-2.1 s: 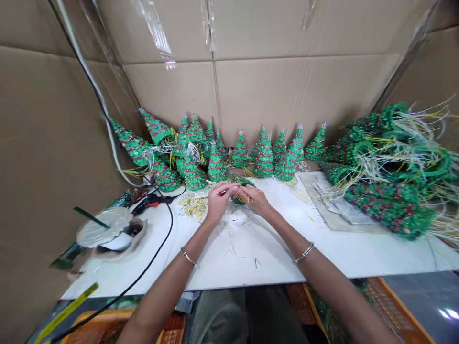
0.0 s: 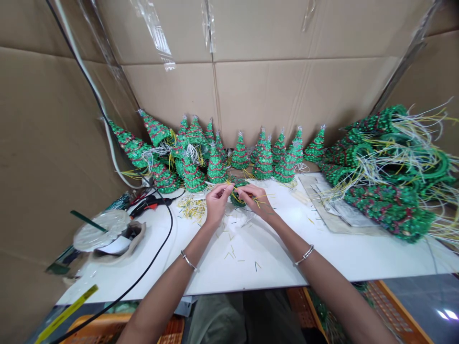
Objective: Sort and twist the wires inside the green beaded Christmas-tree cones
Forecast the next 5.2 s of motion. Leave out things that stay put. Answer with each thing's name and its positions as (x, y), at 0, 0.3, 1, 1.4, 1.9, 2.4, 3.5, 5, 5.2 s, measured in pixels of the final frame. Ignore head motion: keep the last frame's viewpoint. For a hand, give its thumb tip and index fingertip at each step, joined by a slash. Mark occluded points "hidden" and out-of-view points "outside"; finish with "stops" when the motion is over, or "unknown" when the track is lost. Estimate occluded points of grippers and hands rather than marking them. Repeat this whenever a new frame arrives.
left hand: (232, 187)/(233, 187) (233, 187)/(233, 188) (233, 186)/(232, 187) (231, 185)/(229, 185) (220, 183)/(220, 185) (222, 184)/(222, 189) (234, 187)/(235, 186) stops

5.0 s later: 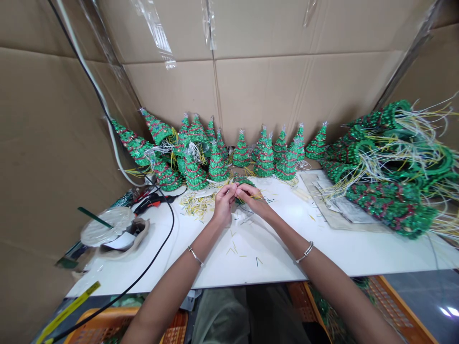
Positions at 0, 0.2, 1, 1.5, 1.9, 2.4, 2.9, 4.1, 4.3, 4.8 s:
right hand: (236, 191)/(236, 197) (237, 190)/(237, 196) (238, 188)/(238, 195) (238, 188)/(238, 195) (237, 190)/(236, 197) (247, 179)/(242, 188) (241, 186)/(236, 187) (239, 187)/(237, 195) stops

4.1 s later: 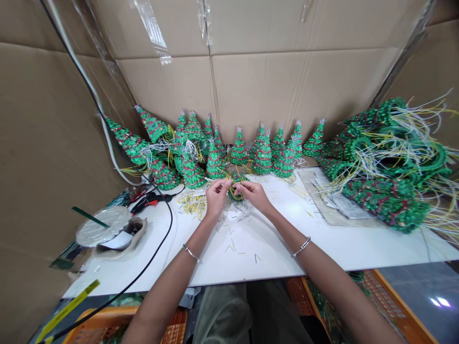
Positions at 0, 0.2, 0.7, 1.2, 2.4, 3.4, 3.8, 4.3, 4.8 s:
left hand: (231, 182)/(231, 184) (232, 182)/(233, 185) (232, 182)/(232, 185) (227, 180)/(227, 182) (222, 180)/(222, 182) (223, 180)/(223, 182) (232, 183)/(232, 186) stops

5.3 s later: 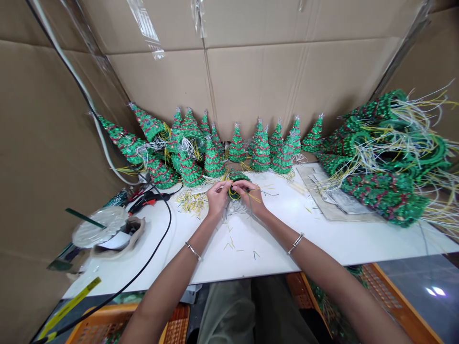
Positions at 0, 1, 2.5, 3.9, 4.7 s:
left hand: (232, 182)/(232, 182) (231, 181)/(232, 183) (251, 193)/(250, 198) (247, 194)/(245, 199) (246, 194)/(245, 200)
right hand: (234, 187)/(232, 186) (242, 177)/(235, 182) (271, 168)/(268, 172) (265, 172)/(270, 182) (260, 178)/(259, 180)

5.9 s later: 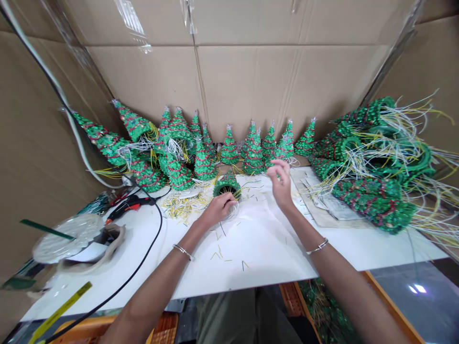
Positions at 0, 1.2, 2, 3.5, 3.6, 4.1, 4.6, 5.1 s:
left hand: (236, 202)/(235, 207) (237, 202)/(236, 207) (233, 201)/(232, 207) (228, 194)/(229, 199) (228, 194)/(230, 199) (229, 197)/(230, 201) (214, 186)/(215, 188) (213, 185)/(216, 187)
right hand: (269, 171)/(264, 177) (262, 176)/(266, 187) (256, 181)/(260, 195) (232, 189)/(227, 180) (225, 186)/(220, 182) (224, 183)/(222, 187) (221, 190)/(219, 185) (220, 195)/(216, 189)

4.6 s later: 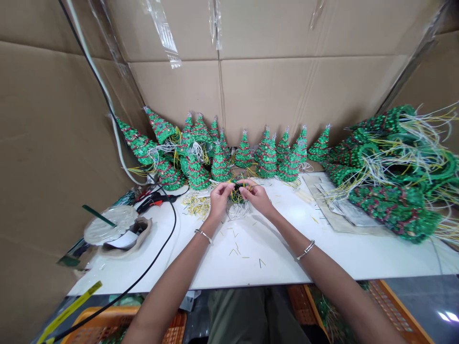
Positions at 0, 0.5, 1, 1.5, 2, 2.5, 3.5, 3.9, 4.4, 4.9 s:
right hand: (240, 189)/(237, 184) (238, 194)/(233, 188) (241, 196)/(233, 189) (240, 194)/(234, 188) (247, 184)/(241, 186) (238, 193)/(242, 201) (242, 190)/(242, 191) (241, 192)/(241, 192) (243, 191)/(241, 189) (241, 192)/(240, 194)

